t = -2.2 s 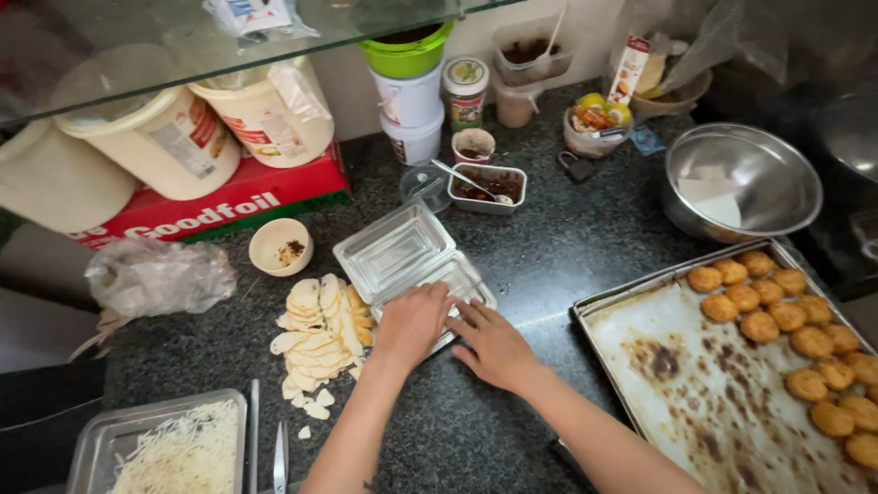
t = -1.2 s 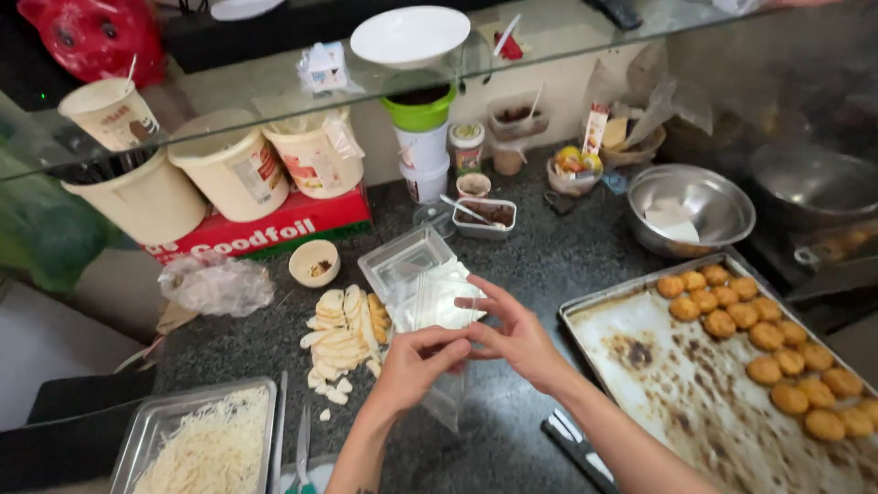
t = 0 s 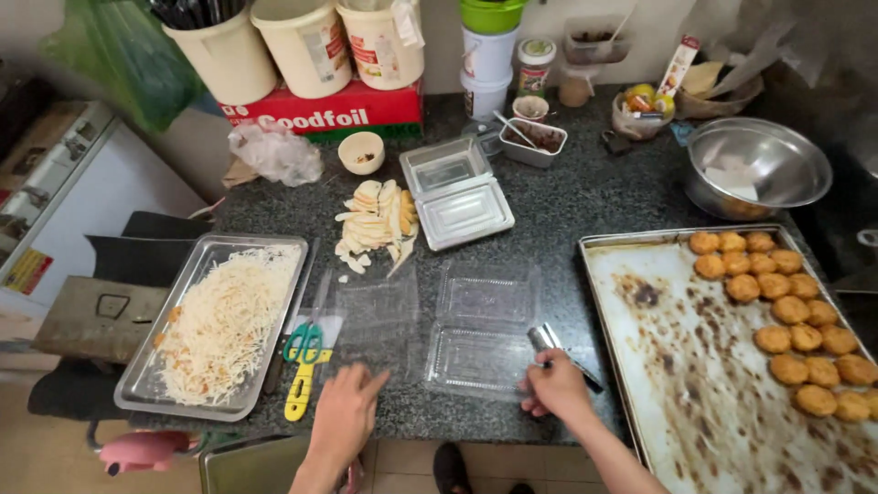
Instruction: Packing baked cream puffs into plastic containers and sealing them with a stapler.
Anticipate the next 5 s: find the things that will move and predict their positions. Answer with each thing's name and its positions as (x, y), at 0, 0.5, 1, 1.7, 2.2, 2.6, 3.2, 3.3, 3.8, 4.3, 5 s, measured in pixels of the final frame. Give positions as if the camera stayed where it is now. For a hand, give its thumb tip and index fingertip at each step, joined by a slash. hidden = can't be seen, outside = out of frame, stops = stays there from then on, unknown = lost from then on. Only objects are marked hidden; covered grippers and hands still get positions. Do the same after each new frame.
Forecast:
clear plastic clamshell container: (483, 329) (483, 329) (487, 333) (520, 317) (523, 317) (523, 317) (515, 331) stops
clear plastic clamshell container: (373, 329) (369, 328) (392, 292) stops
black and silver stapler: (560, 354) (549, 346) (577, 343) (594, 354) stops
golden cream puff: (772, 339) (772, 339) (772, 339) (772, 339) (769, 331) (682, 284) (498, 294) stops
golden cream puff: (709, 266) (709, 266) (709, 266) (709, 266) (709, 266) (709, 266) (709, 266) (709, 266) (709, 266) (705, 270) (540, 284)
left hand: (369, 389)/(385, 368) (391, 363)/(393, 334) (473, 337)/(487, 312) (569, 286)/(573, 271) (574, 273)/(576, 260) (491, 254)/(487, 239) (478, 286)/(478, 290) (478, 283)/(478, 288) (521, 242)/(523, 242) (578, 244)/(578, 239) (483, 281)/(475, 277)
right hand: (536, 371)/(538, 360) (531, 371)/(550, 373) (572, 376)/(591, 344) (746, 344)/(762, 342) (765, 333)/(792, 324) (671, 285)/(688, 280) (487, 302)/(502, 292) (487, 303)/(501, 293) (667, 271)/(682, 265) (692, 276)/(716, 270) (539, 287)/(540, 273)

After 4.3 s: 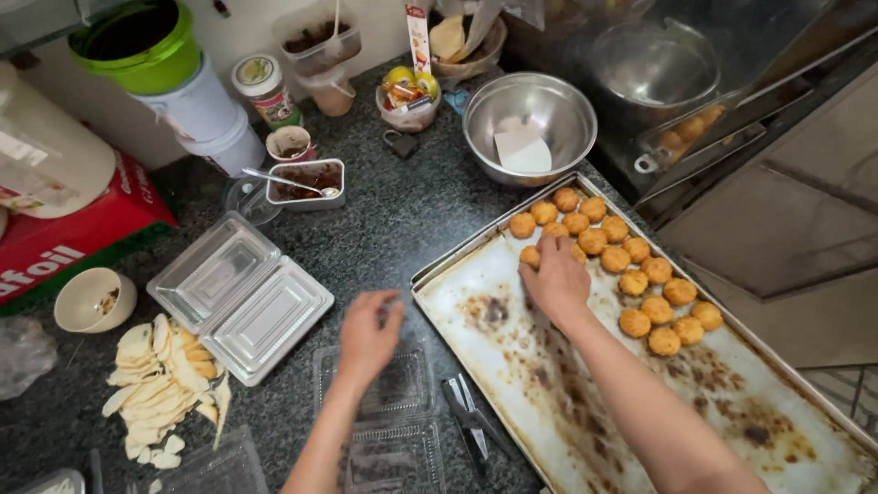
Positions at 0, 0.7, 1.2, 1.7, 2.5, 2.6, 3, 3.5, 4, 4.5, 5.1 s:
golden cream puff: (531, 257) (378, 387) (361, 406) (366, 404) (366, 404) (366, 404) (370, 404) (372, 402) (382, 404) stops
golden cream puff: (576, 252) (576, 252) (576, 252) (576, 252) (483, 287) (439, 327) (409, 394) (405, 399) (415, 398) stops
golden cream puff: (521, 225) (521, 225) (521, 225) (521, 225) (521, 225) (521, 225) (521, 225) (521, 225) (521, 225) (515, 227) (376, 357)
left hand: (398, 309)/(398, 298) (326, 388)/(318, 380) (327, 393)/(328, 390) (333, 356)/(328, 345) (348, 372)/(350, 360) (351, 378)/(353, 367) (367, 397)/(366, 383) (374, 397)/(371, 377) (393, 333)/(394, 323) (354, 338)/(352, 326) (324, 383)/(323, 372)
right hand: (523, 270)/(540, 251) (376, 396)/(373, 368) (365, 414)/(367, 388) (509, 290)/(521, 270) (485, 301)/(492, 274) (446, 337)/(446, 307) (410, 409)/(404, 381) (408, 393)/(408, 366) (539, 251)/(549, 237) (512, 232)/(524, 217) (362, 363)/(382, 347)

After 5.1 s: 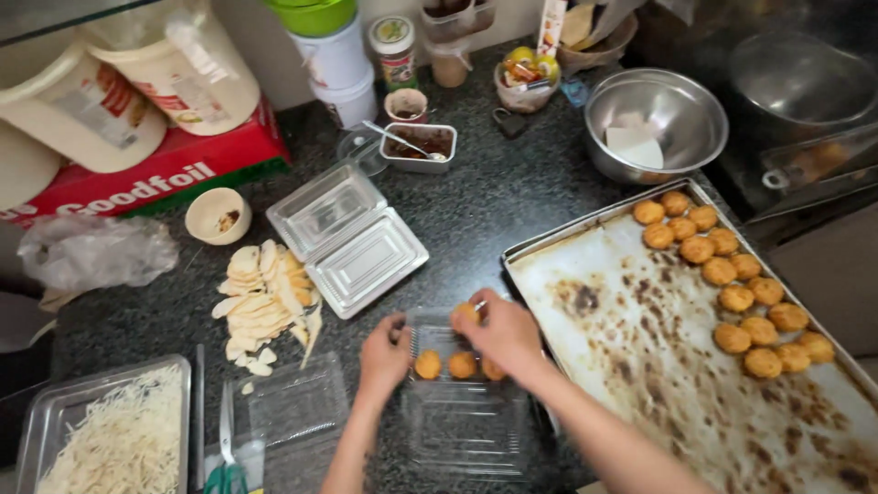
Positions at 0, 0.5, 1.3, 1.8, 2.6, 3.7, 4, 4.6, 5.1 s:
golden cream puff: (465, 316) (426, 338) stops
golden cream puff: (658, 236) (658, 236) (656, 232) (594, 246) (454, 336) stops
golden cream puff: (731, 338) (731, 338) (731, 338) (731, 338) (731, 338) (726, 346) (704, 350) (619, 308) (542, 300)
golden cream puff: (759, 329) (759, 329) (759, 329) (759, 329) (759, 329) (759, 329) (759, 329) (664, 313) (587, 300)
left hand: (408, 331)/(405, 322) (396, 343)/(395, 330) (480, 298)/(478, 283) (440, 311)/(435, 295) (397, 332)/(395, 317) (722, 359)/(747, 328) (705, 364)/(719, 337) (637, 329)/(629, 296) (554, 322)/(548, 282)
right hand: (459, 316)/(475, 307) (421, 340)/(441, 333) (657, 244)/(666, 225) (589, 246)/(607, 239) (469, 327)/(492, 314) (734, 386)/(761, 361) (807, 378)/(815, 359) (724, 343)/(710, 321) (594, 299)/(594, 276)

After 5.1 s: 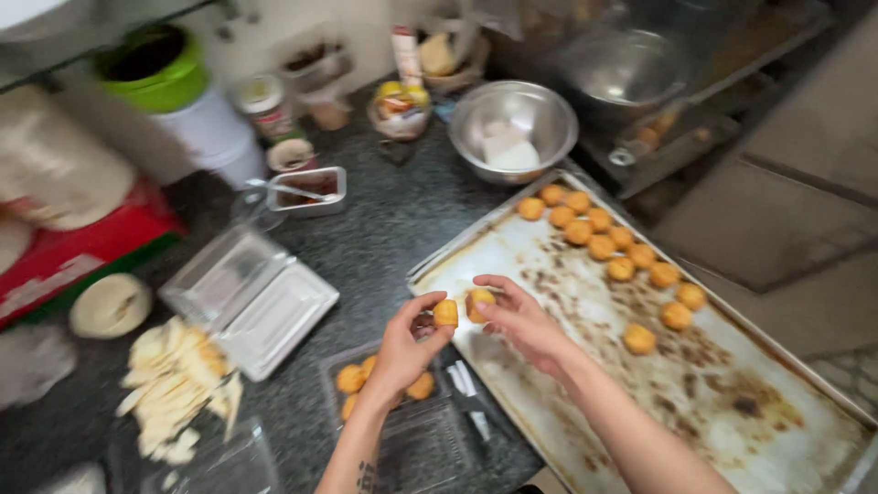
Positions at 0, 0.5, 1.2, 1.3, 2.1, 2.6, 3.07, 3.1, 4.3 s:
clear plastic clamshell container: (395, 419) (395, 419) (395, 419) (395, 419) (395, 419) (395, 419) (384, 422) (377, 419) (367, 468)
black and silver stapler: (469, 401) (469, 401) (469, 401) (469, 401) (469, 401) (469, 401) (451, 395) (450, 391) (517, 477)
golden cream puff: (444, 314) (376, 342) (377, 338) (380, 339) (394, 354) (393, 356) (393, 356) (393, 356) hidden
golden cream puff: (480, 305) (398, 338) (401, 334) (402, 335) (411, 347) (414, 347) (414, 347) (414, 347) hidden
left hand: (452, 333)/(441, 296) (379, 364)/(366, 329) (376, 360)/(365, 325) (377, 358)/(366, 325) (381, 373)/(379, 332) (364, 407)/(365, 393) outside outside outside/(371, 455)
right hand: (476, 304)/(479, 281) (387, 330)/(387, 322) (385, 342)/(388, 321) (385, 343)/(388, 321) (406, 366)/(403, 340) (428, 362)/(430, 347) (458, 411)/(464, 404) (456, 416)/(463, 406) (530, 457)/(493, 488)

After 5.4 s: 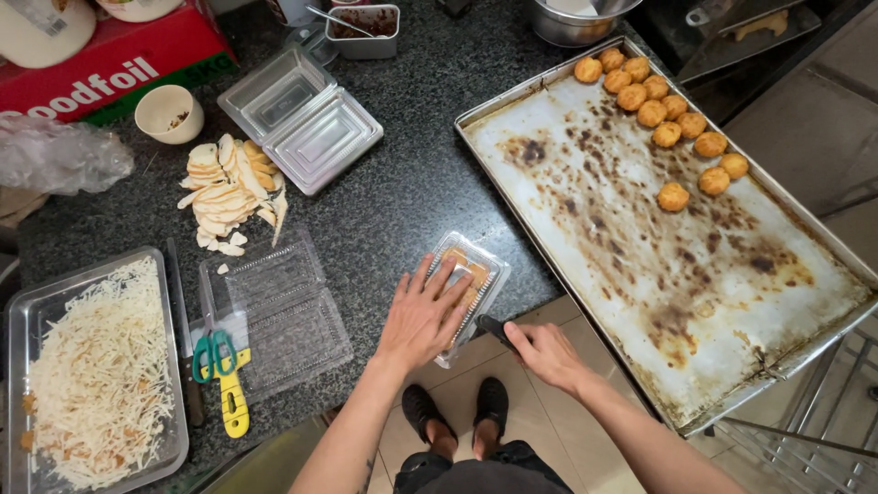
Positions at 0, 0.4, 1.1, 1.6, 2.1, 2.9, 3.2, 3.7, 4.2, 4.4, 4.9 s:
clear plastic clamshell container: (460, 291) (458, 289) (432, 264) (434, 263) (437, 264) (440, 264) (440, 259) (440, 292) (427, 291) (423, 303) (414, 311)
black and silver stapler: (501, 333) (498, 330) (543, 314) (507, 338) (483, 344) (480, 338) (517, 335) (567, 313) (560, 315) (553, 327) (514, 334)
left hand: (463, 307)/(470, 277) (463, 308)/(470, 276) (420, 284)/(406, 251) (448, 326)/(452, 335) (453, 322)/(457, 331) (455, 324)/(458, 333) (445, 319)/(447, 328) (372, 306)/(365, 305) (469, 280)/(471, 250) (480, 286)/(484, 267) (483, 298)/(480, 304)
right hand: (509, 325)/(524, 364) (507, 323)/(522, 361) (550, 291)/(525, 331) (519, 321)/(520, 370) (495, 333)/(507, 376) (488, 330)/(509, 372) (500, 351)/(514, 349) (544, 326)/(536, 303) (564, 296)/(547, 334) (560, 306)/(545, 351) (524, 321)/(532, 363)

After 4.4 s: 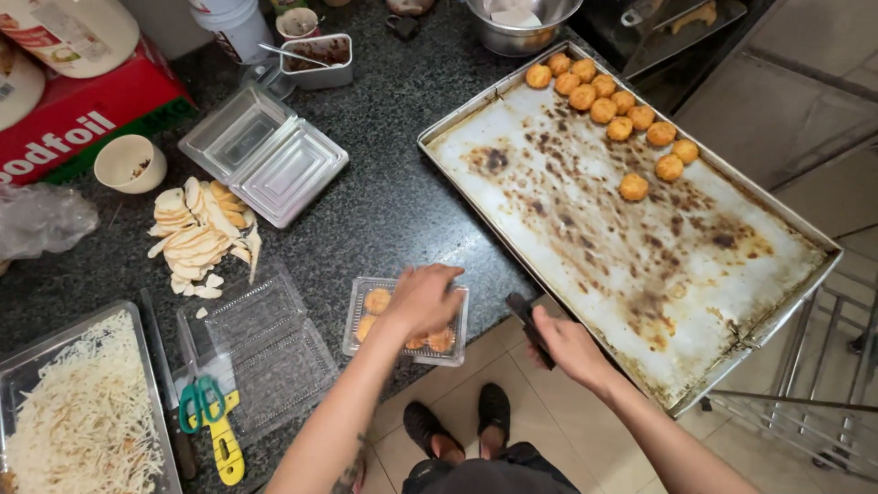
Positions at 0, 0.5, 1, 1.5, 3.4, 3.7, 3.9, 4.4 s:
clear plastic clamshell container: (406, 320) (399, 329) (400, 327) (392, 326) outside outside outside hidden
black and silver stapler: (531, 328) (496, 340) (481, 338) (495, 345) (496, 268) (496, 268) hidden hidden
left hand: (458, 297)/(460, 277) (463, 307)/(462, 314) (462, 311)/(463, 318) (461, 306)/(458, 307) unknown
right hand: (537, 306)/(529, 352) (504, 326)/(518, 365) (490, 326)/(511, 363) (502, 324)/(510, 367) outside outside unknown

